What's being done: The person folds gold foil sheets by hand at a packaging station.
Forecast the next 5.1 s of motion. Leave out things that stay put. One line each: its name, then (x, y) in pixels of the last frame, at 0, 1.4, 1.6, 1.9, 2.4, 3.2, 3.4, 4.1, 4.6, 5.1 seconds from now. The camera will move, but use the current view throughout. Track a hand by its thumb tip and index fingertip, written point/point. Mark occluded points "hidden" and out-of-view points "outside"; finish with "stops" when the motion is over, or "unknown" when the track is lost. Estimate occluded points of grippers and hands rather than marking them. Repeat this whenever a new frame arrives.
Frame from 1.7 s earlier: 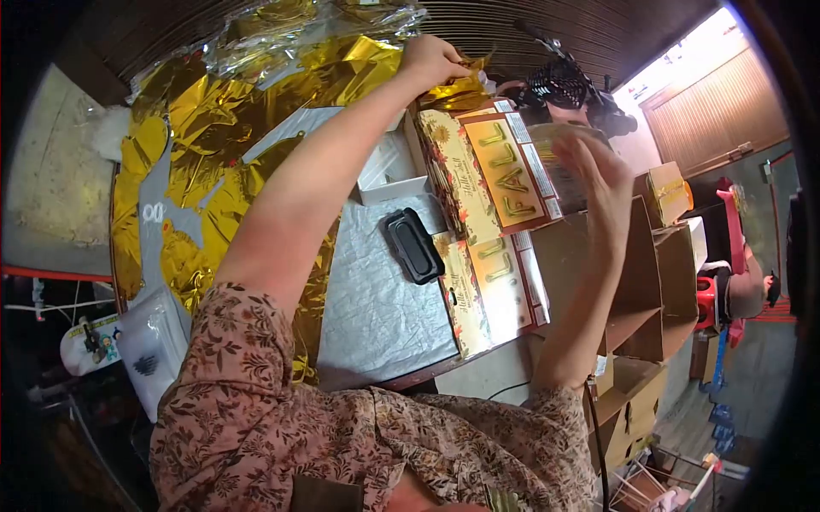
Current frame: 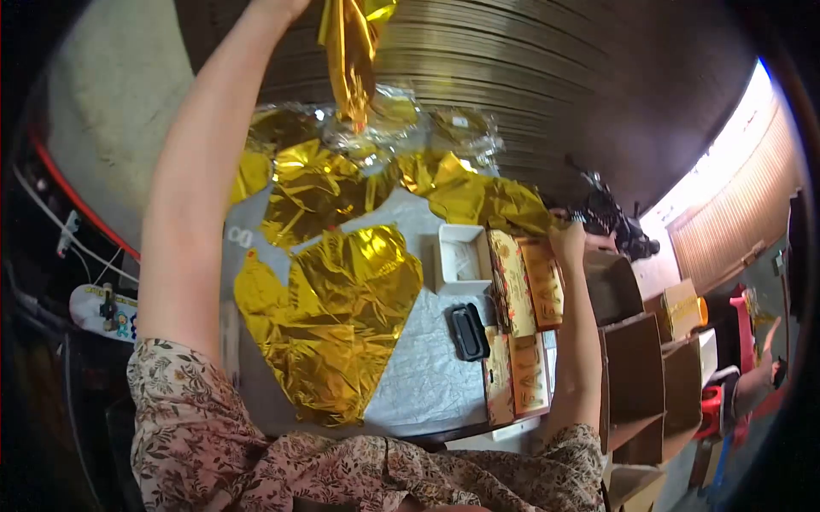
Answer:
gold foil balloon: (351, 45) hidden (301, 305) (317, 328) (330, 345) (323, 358) (323, 354) (323, 345) stops

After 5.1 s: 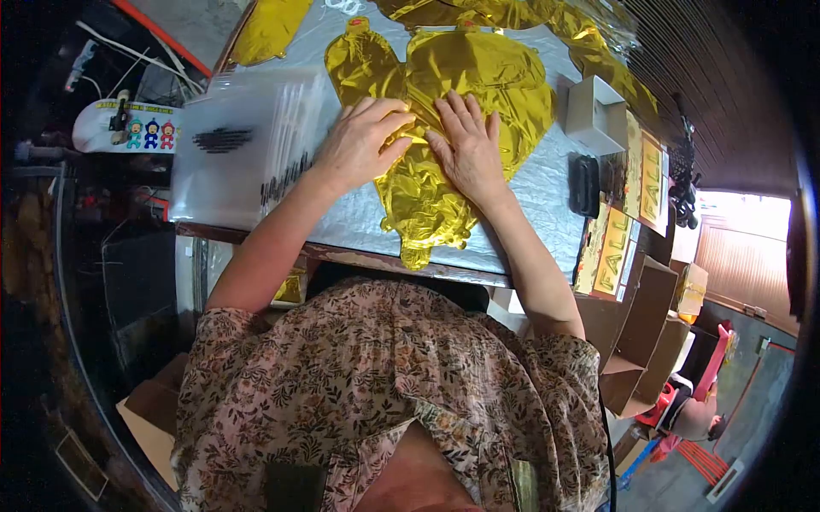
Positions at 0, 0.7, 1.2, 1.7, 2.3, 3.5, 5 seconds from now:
gold foil balloon: (369, 74) (369, 74) (371, 96) (401, 82) hidden hidden hidden
left hand: (405, 141)/(408, 117) (364, 131)/(348, 108) (359, 101)/(332, 87) (385, 94)/(394, 79) (401, 81)/(409, 71) (415, 98)/(411, 70) (424, 116)/(426, 78)
right hand: (430, 136)/(443, 101) (431, 136)/(443, 101) (429, 135)/(442, 100) (429, 135)/(443, 101) (433, 136)/(448, 120) (439, 132)/(453, 107) (455, 203)/(462, 163)

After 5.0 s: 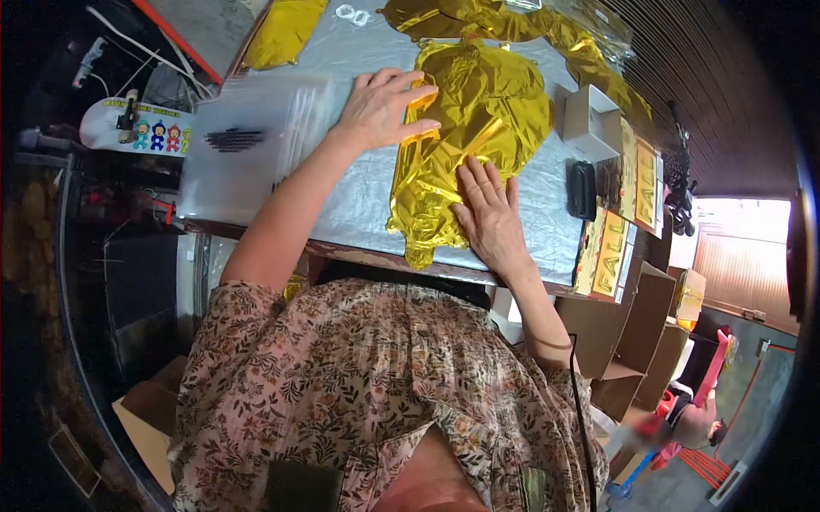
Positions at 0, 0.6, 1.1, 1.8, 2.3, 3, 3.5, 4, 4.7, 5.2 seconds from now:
left hand: (430, 123)/(432, 87) (429, 125)/(431, 91) (440, 99)/(442, 75) (466, 97)/(473, 78) (470, 102)/(473, 77) (468, 102)/(483, 83) (470, 100)/(481, 81) (469, 101)/(475, 85) (470, 101)/(471, 83) (467, 77)/(466, 47)
right hand: (459, 206)/(466, 167) (410, 212)/(396, 176) (414, 226)/(397, 191) (410, 226)/(395, 190) (449, 176)/(443, 152) (528, 77)/(547, 73) (528, 69)/(514, 55) (502, 104)/(488, 81) (493, 105)/(486, 80) (488, 106)/(486, 82)

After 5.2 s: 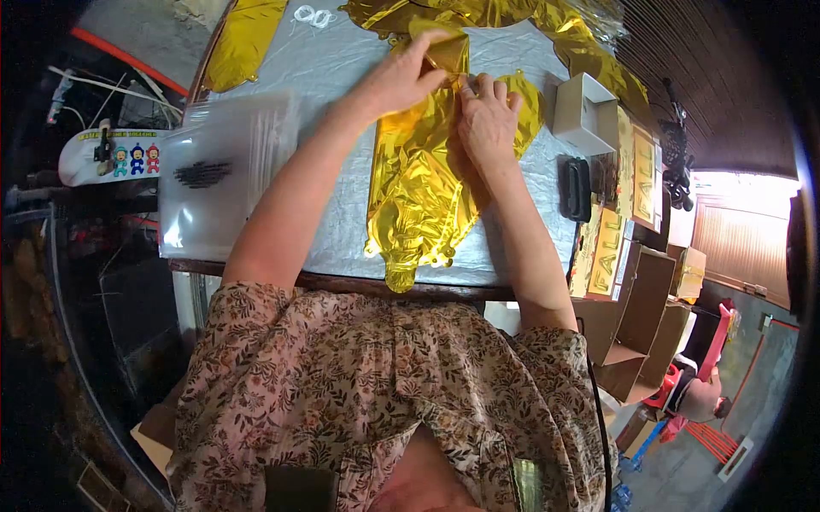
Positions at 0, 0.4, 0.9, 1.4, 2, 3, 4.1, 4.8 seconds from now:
left hand: (442, 76)/(439, 41) (448, 83)/(458, 72) (449, 92)/(453, 81) (449, 92)/(454, 80) (449, 93)/(455, 81) (448, 95)/(463, 83) (448, 96)/(464, 83) (444, 93)/(455, 83)
right hand: (469, 104)/(465, 77) (468, 102)/(465, 78) (467, 67)/(468, 63) (466, 57)/(480, 55) (499, 106)/(520, 99) (518, 133)/(537, 136) (497, 130)/(501, 122) (464, 129)/(479, 97)

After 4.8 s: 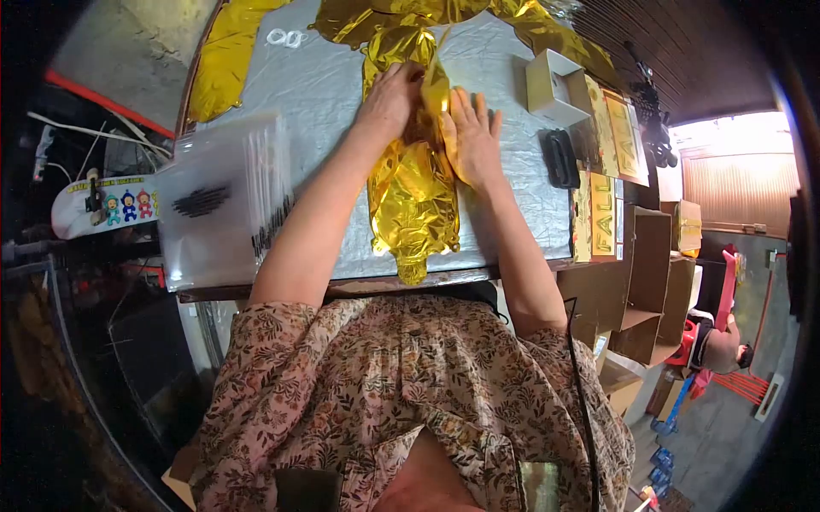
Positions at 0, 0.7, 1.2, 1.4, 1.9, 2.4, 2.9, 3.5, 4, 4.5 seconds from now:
left hand: (421, 90)/(429, 79) (424, 92)/(417, 62) (412, 88)/(414, 67) (398, 53)/(400, 45) (401, 56)/(401, 37) (444, 68)/(432, 59) (443, 73)/(430, 59) (446, 85)/(426, 64) stops
right hand: (445, 120)/(454, 89) (423, 121)/(440, 89) (419, 122)/(440, 90) (419, 122)/(439, 91) (418, 121)/(438, 90) (418, 122)/(439, 89) (400, 128)/(426, 90) (385, 140)/(414, 100) (374, 184)/(381, 133) (383, 269)/(360, 228)

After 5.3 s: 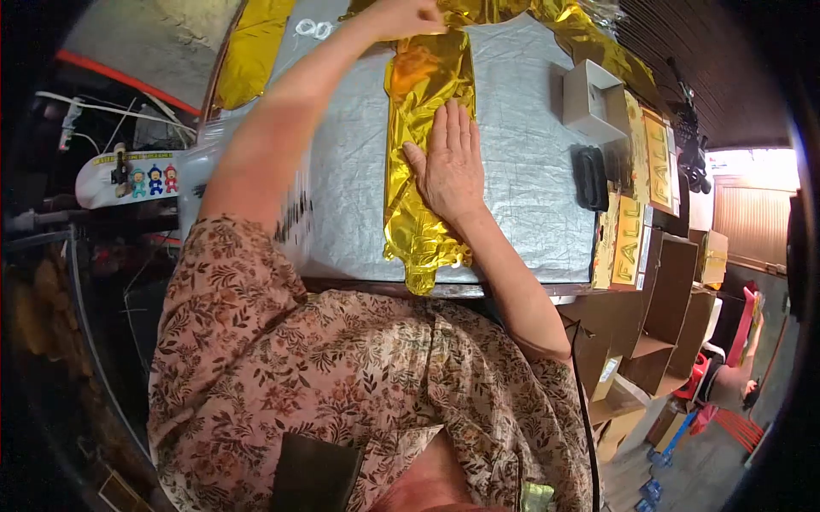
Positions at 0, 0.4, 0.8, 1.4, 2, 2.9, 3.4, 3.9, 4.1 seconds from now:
left hand: (440, 36)/(431, 31) (404, 63)/(388, 54) (405, 59)/(391, 51) (421, 47)/(418, 43) (439, 34)/(435, 39) (460, 66)/(465, 58) (475, 89)/(469, 72) stops
right hand: (408, 145)/(446, 108) (406, 145)/(446, 107) (406, 146)/(447, 106) (408, 144)/(451, 103) (414, 143)/(454, 102) (404, 146)/(429, 106) (401, 152)/(421, 108) (386, 178)/(384, 128) (384, 231)/(369, 178)

